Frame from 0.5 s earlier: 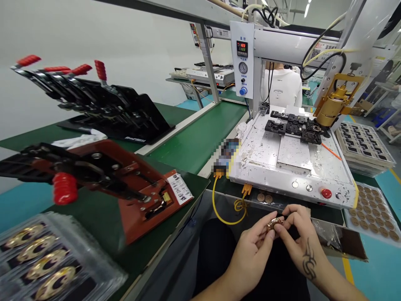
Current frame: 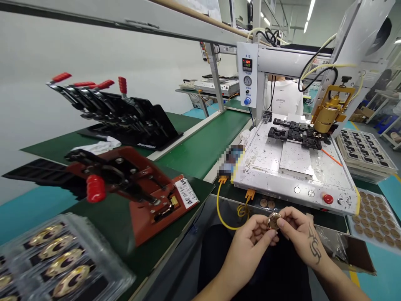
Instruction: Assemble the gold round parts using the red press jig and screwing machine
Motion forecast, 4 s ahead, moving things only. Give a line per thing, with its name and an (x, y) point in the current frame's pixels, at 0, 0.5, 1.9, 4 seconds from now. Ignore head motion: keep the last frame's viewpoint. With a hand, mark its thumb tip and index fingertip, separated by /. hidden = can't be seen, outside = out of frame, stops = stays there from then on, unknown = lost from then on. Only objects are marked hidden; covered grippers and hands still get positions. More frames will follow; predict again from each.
gold round housing: (274, 222) (262, 225) (197, 211) (154, 221)
brown round disc: (274, 222) (263, 225) (205, 206) hidden
red-handled press jig lever: (95, 188) (95, 188) (70, 188) (41, 145)
left hand: (277, 231)/(275, 227) (265, 227)/(266, 225) (133, 166)/(85, 207) unknown
right hand: (277, 219)/(277, 224) (264, 230)/(263, 217) (208, 216)/(198, 203) outside

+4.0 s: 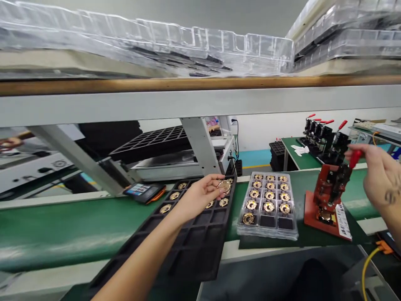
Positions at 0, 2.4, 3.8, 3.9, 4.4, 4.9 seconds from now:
gold round housing: (224, 186) (246, 198) hidden hidden hidden hidden
gold round housing: (249, 219) (334, 247) hidden hidden hidden hidden
red-handled press jig lever: (355, 157) (346, 184) stops
left hand: (230, 188)/(227, 179) (326, 236)/(333, 249) unknown
right hand: (369, 147)/(349, 147) outside unknown

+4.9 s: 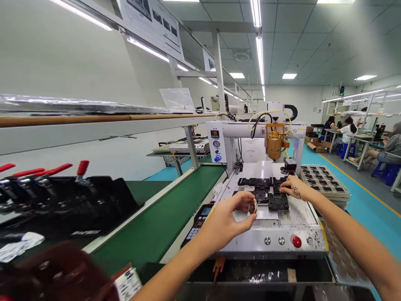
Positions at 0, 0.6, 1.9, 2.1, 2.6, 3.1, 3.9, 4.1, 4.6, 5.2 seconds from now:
gold round housing: (253, 206) (251, 295) (252, 285) (254, 281) (235, 297) outside outside outside outside outside
brown round disc: hidden hidden hidden (281, 286) (257, 292) outside outside outside outside outside
left hand: (253, 215)/(256, 201) outside/(254, 290) (252, 296)/(255, 284) (254, 292)/(256, 279) outside/(241, 283) outside/(237, 287) outside/(233, 291) outside/(234, 290) outside/(239, 291) outside/(222, 294)
right hand: (280, 188)/(280, 188) (308, 246)/(316, 242) outside (280, 283)/(281, 283) (257, 284)/(261, 291) (256, 291)/outside outside outside outside (226, 299)/outside

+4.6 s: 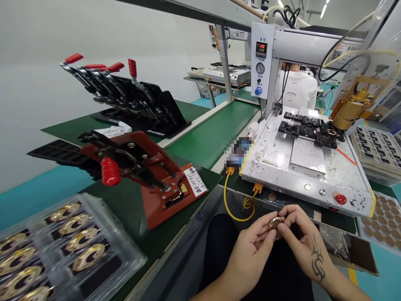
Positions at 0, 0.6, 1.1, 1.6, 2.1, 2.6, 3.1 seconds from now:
gold round housing: (174, 195) (174, 195) (174, 195) (174, 195) (174, 195) (172, 195) (162, 204)
gold round housing: (276, 224) (271, 218) (258, 224) (249, 212) (213, 191) (184, 186) (179, 182)
brown round disc: (277, 225) (272, 217) (259, 221) (252, 207) (218, 188) (190, 184) (185, 180)
red-handled press jig lever: (110, 171) (110, 171) (110, 171) (98, 184) (27, 106) (107, 174) (107, 174)
left hand: (279, 231)/(281, 213) (270, 225)/(267, 210) (260, 224)/(261, 224) (150, 173)/(125, 204) outside/(11, 93) (179, 198)/(177, 195) (166, 209)/(160, 211)
right hand: (282, 224)/(284, 233) (273, 215)/(273, 220) (264, 232)/(251, 217) (257, 215)/(250, 199) (220, 196)/(214, 185) (192, 191)/(187, 184) (175, 192)/(182, 188)

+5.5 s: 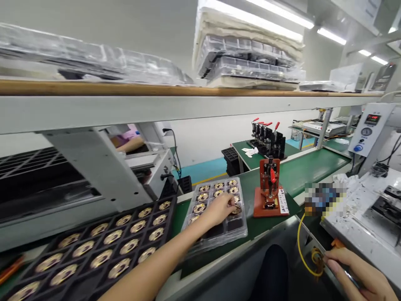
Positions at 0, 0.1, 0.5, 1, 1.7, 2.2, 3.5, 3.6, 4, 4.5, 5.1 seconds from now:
gold round housing: hidden hidden outside outside outside outside (353, 296) (349, 284) (345, 280) (340, 281) (358, 282)
gold round housing: (235, 209) (247, 204) (366, 242) outside hidden outside outside stops
clear film strip with brown discs: hidden hidden hidden hidden hidden hidden (375, 284) (372, 281) (361, 274) (386, 276) outside
left hand: (235, 207)/(233, 207) (245, 204)/(244, 205) (343, 237)/(353, 243) outside outside outside outside/(359, 296) (341, 294)/(354, 286) (339, 292)/(347, 285) (337, 292)/(344, 285) (358, 297)/(359, 286)

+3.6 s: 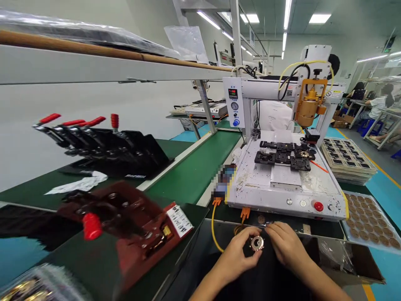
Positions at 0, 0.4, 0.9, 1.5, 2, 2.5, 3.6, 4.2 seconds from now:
gold round housing: (257, 243) (255, 241) (253, 246) (263, 233) (257, 237) (258, 242) (259, 251) (259, 248)
brown round disc: hidden hidden hidden hidden (281, 229) (273, 237) (261, 252) (261, 248)
clear film strip with brown discs: (268, 222) (262, 226) (265, 223) (263, 216) (263, 216) (263, 216) hidden hidden
left hand: (256, 255)/(261, 239) (255, 253)/(258, 241) (253, 256)/(257, 244) (266, 241)/(265, 232) (264, 247)/(258, 230) (254, 239)/(261, 231) (256, 252)/(263, 235) (259, 257)/(263, 237)
right hand: (277, 236)/(266, 229) (267, 229)/(261, 225) (266, 237)/(257, 235) (285, 246)/(280, 246) (282, 227)/(280, 228) (275, 231)/(278, 237) (265, 245)/(270, 256) (263, 250)/(262, 249)

